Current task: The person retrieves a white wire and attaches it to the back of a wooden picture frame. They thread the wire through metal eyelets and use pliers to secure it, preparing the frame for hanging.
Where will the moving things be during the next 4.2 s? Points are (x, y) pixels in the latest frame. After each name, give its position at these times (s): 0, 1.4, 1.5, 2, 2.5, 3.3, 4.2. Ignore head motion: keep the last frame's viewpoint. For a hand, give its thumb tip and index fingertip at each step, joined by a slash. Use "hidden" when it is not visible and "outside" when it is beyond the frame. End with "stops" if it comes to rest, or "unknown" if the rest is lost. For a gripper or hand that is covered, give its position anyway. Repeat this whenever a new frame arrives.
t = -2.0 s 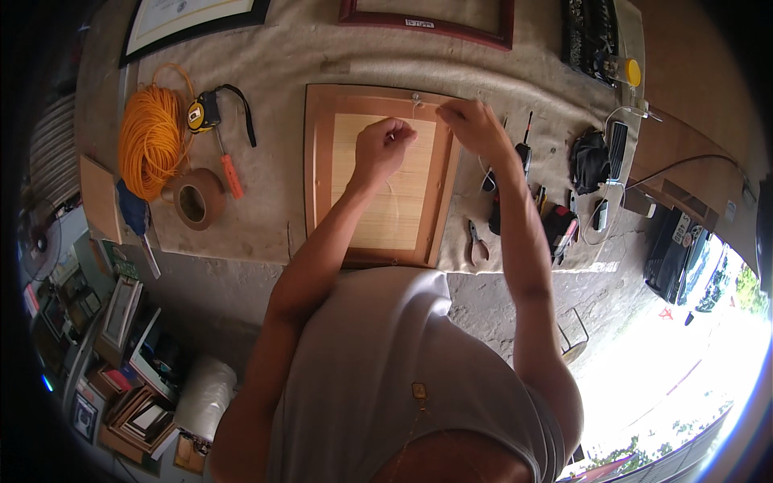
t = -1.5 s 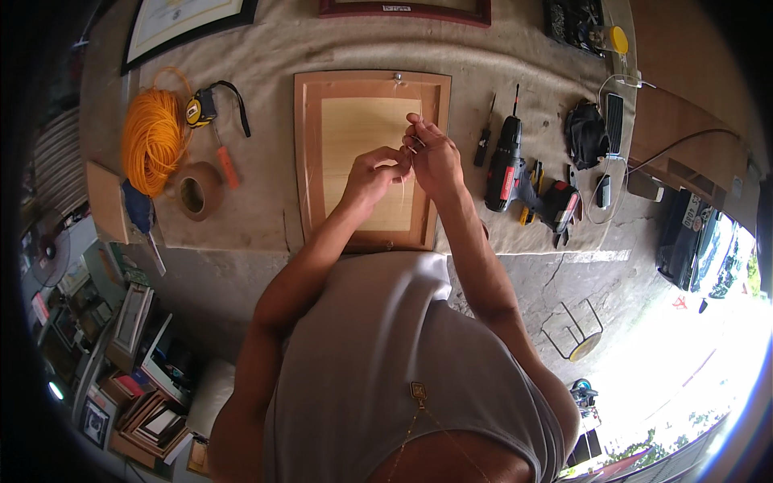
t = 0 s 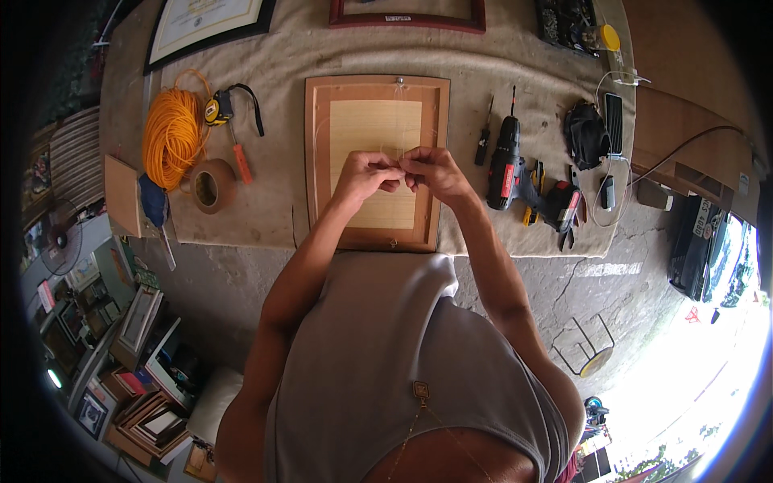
thin white wire: (400, 167) (400, 172) (396, 185) (390, 199) (388, 218) (393, 206) (395, 190)
left hand: (400, 171)/(399, 171) (397, 196)/(387, 175) (394, 217)/(382, 197) (396, 136)/(387, 107) (398, 127)/(397, 102) (395, 158)/(352, 123) (388, 247)/(386, 239)
right hand: (405, 161)/(400, 165) (407, 159)/(407, 147) (401, 183)/(394, 172) (392, 211)/(391, 210) (392, 226)/(389, 231) (402, 242)/(403, 240) (411, 242)/(409, 236)

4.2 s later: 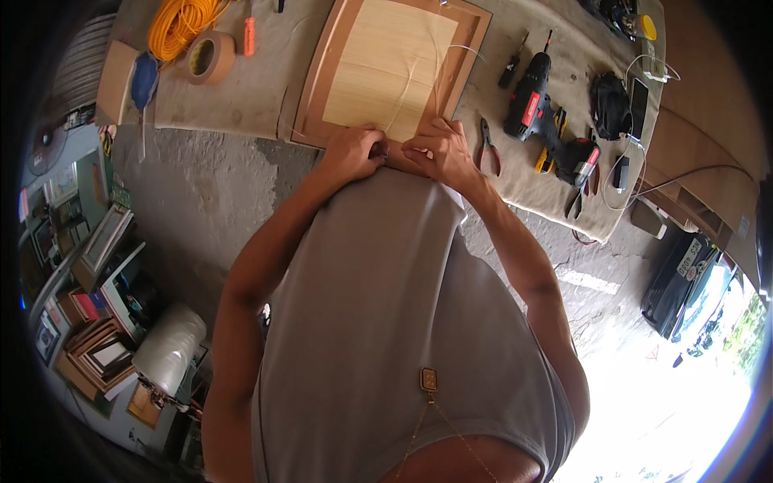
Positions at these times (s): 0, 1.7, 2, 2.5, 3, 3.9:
thin white wire: (405, 97) (392, 97) (393, 93) (394, 88) (394, 85) (387, 86)
left hand: (381, 160)/(381, 150) (386, 167)/(383, 167) (354, 128)/(365, 133) (376, 148)/(382, 153) (387, 145)/(394, 145) (397, 154)/(393, 155)
right hand: (409, 155)/(409, 149) (402, 136)/(396, 122) (394, 181)/(391, 175) (421, 96)/(418, 104) (398, 157)/(400, 161) (424, 151)/(410, 134)

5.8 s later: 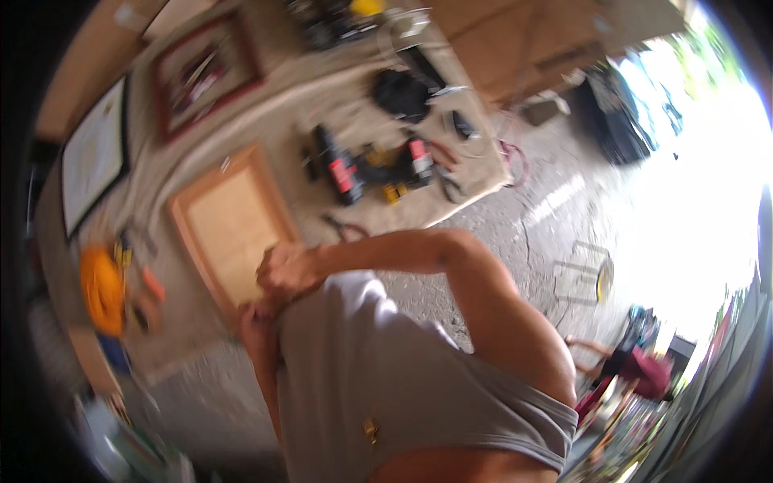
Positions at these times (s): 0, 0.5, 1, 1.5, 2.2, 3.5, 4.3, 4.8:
left hand: (253, 309)/(253, 309) (278, 301)/(273, 293) (285, 299)/(278, 296) (277, 282)/(287, 285) (294, 300)/(291, 295) (294, 302)/(291, 302) (287, 287)/(289, 296) (295, 297)/(290, 295)
right hand: (274, 303)/(274, 292) (277, 292)/(273, 277) (283, 279)/(281, 272) (285, 278)/(284, 275) (301, 279)/(299, 277) (297, 297)/(286, 294) (294, 296)/(290, 290) (290, 292)/(290, 288)

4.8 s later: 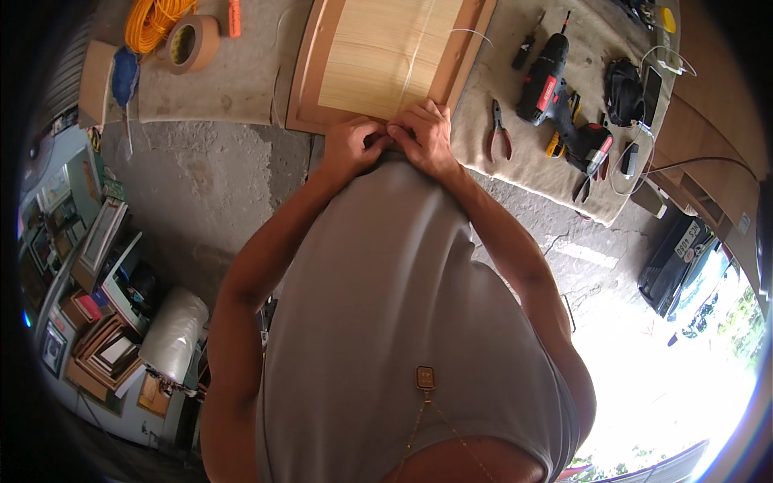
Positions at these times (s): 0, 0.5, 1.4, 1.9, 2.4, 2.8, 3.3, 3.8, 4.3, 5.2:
thin white wire: (407, 77) (407, 89) (415, 104) (407, 105) (405, 107) (405, 109) (407, 108) (407, 105) (406, 116) (405, 114)
right hand: (390, 131)/(393, 127) (396, 133)/(398, 130) (402, 138)/(405, 134) (402, 131)/(401, 128) (400, 144)/(407, 114) (398, 149)/(404, 120) (396, 144)/(401, 128) (398, 140)/(401, 120) (401, 140)/(415, 102) (402, 140)/(403, 120)

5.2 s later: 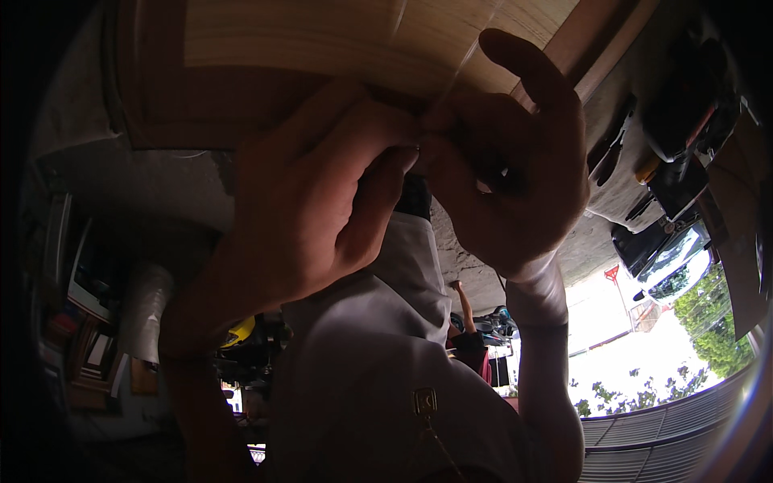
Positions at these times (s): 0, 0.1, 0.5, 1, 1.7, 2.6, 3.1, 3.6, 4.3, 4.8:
thin white wire: (459, 75) (459, 78) (457, 87) (449, 88) (433, 104) (422, 114) (427, 92) (436, 77) (458, 71) (458, 69)
left hand: (397, 148)/(406, 140) (398, 147)/(410, 139) (389, 145)/(409, 139) (387, 153)/(411, 144) (389, 154)/(411, 138) (378, 150)/(403, 138) (380, 160)/(389, 151) (378, 179)/(384, 175) (357, 156)/(416, 136) (376, 163)/(428, 141)
right hand: (440, 142)/(452, 93) (438, 144)/(451, 98) (450, 140)/(457, 86) (441, 144)/(440, 96) (447, 147)/(434, 124) (451, 141)/(439, 129) (433, 145)/(430, 128) (419, 153)/(426, 135) (432, 166)/(413, 171) (429, 169)/(427, 173)

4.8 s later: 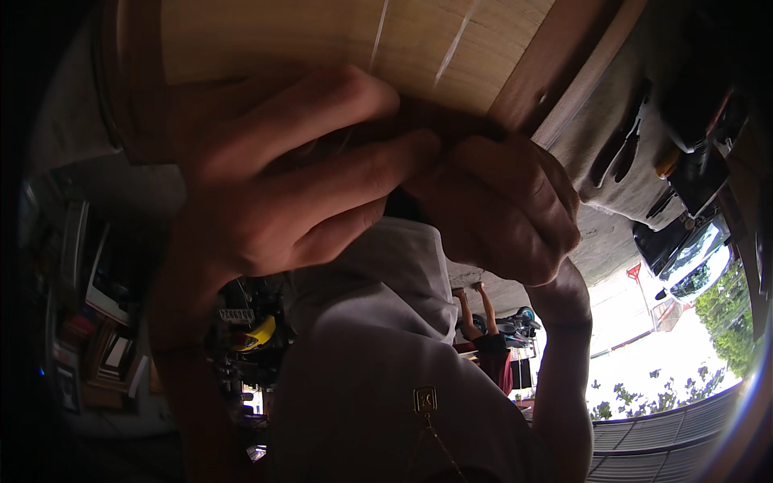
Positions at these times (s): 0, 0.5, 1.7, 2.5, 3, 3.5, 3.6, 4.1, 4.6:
thin white wire: (449, 58) (413, 39) (436, 48) (453, 88) (450, 77) (450, 80) (451, 84) (466, 102) (478, 115)
red-handled cutting pliers: (629, 135) (635, 116) (480, 209) (534, 186) (508, 161) (498, 168) (498, 170) (504, 149) (525, 144)
left hand: (368, 164)/(420, 137) (382, 152)/(407, 138) (377, 150)/(411, 136) (371, 165)/(389, 156) (376, 167)/(385, 145) (365, 168)/(382, 147) (368, 162)/(374, 144) (370, 170)/(338, 170) (381, 170)/(315, 205)
right hand: (428, 168)/(423, 172) (589, 111)/(608, 107) (513, 242)/(493, 259) (560, 230)/(594, 236) (534, 200)/(603, 210) (529, 204)/(595, 210) (525, 206)/(598, 209) (527, 184)/(621, 176) (544, 165)/(644, 162)

